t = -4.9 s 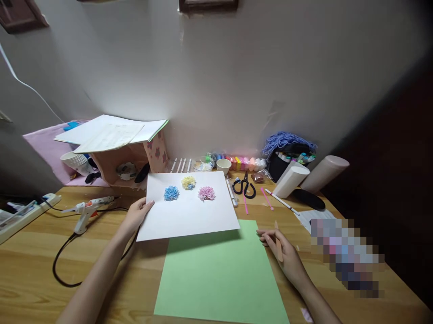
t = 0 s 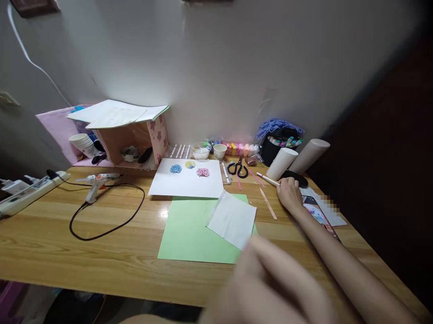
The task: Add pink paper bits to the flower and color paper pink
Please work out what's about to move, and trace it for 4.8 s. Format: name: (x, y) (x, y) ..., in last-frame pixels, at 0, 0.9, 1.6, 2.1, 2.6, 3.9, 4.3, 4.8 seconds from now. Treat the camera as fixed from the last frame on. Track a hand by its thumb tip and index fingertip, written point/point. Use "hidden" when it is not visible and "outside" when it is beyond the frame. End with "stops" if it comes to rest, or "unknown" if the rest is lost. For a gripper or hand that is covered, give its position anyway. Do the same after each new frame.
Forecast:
white tissue square: (232, 219) (225, 229) (217, 222) (215, 219) (213, 220) (250, 223) stops
white marker with pink tip: (269, 180) (227, 189) (216, 214) (289, 201) (254, 203) (248, 201) stops
white marker cap: (259, 175) (218, 183) (198, 223) (194, 229) (235, 248) (229, 229) stops
right hand: (278, 185)/(278, 184) (236, 193)/(234, 196) (218, 210)/(217, 219) (275, 192)/(272, 192) (243, 198)/(243, 198) (246, 202)/(242, 200) stops

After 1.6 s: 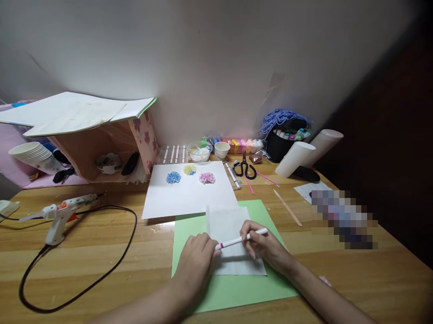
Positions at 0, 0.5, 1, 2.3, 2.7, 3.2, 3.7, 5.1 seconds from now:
white tissue square: (233, 238) (233, 239) (227, 236) (278, 239) stops
white marker with pink tip: (241, 239) (342, 215) (280, 213) (271, 212) stops
white marker cap: (214, 248) (215, 260) (267, 273) (256, 248) stops
left hand: (219, 250)/(218, 254) (221, 268)/(221, 269) (267, 276)/(262, 262) (258, 253)/(254, 256) (259, 252)/(255, 255) stops
right hand: (245, 234)/(242, 244) (314, 202)/(308, 200) (264, 208)/(263, 206) (269, 212)/(262, 209) stops

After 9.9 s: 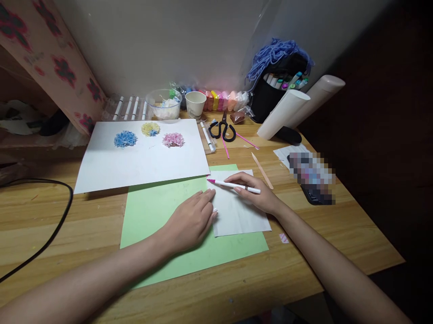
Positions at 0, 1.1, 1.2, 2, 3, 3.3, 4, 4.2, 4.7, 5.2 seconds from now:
white marker cap: (215, 212) (215, 210) (215, 210) (214, 210) (212, 204) stops
left hand: (215, 214)/(210, 214) (216, 214)/(213, 213) (216, 214)/(213, 213) (214, 212)/(211, 211) (214, 208)/(208, 209) (214, 208)/(209, 208) stops

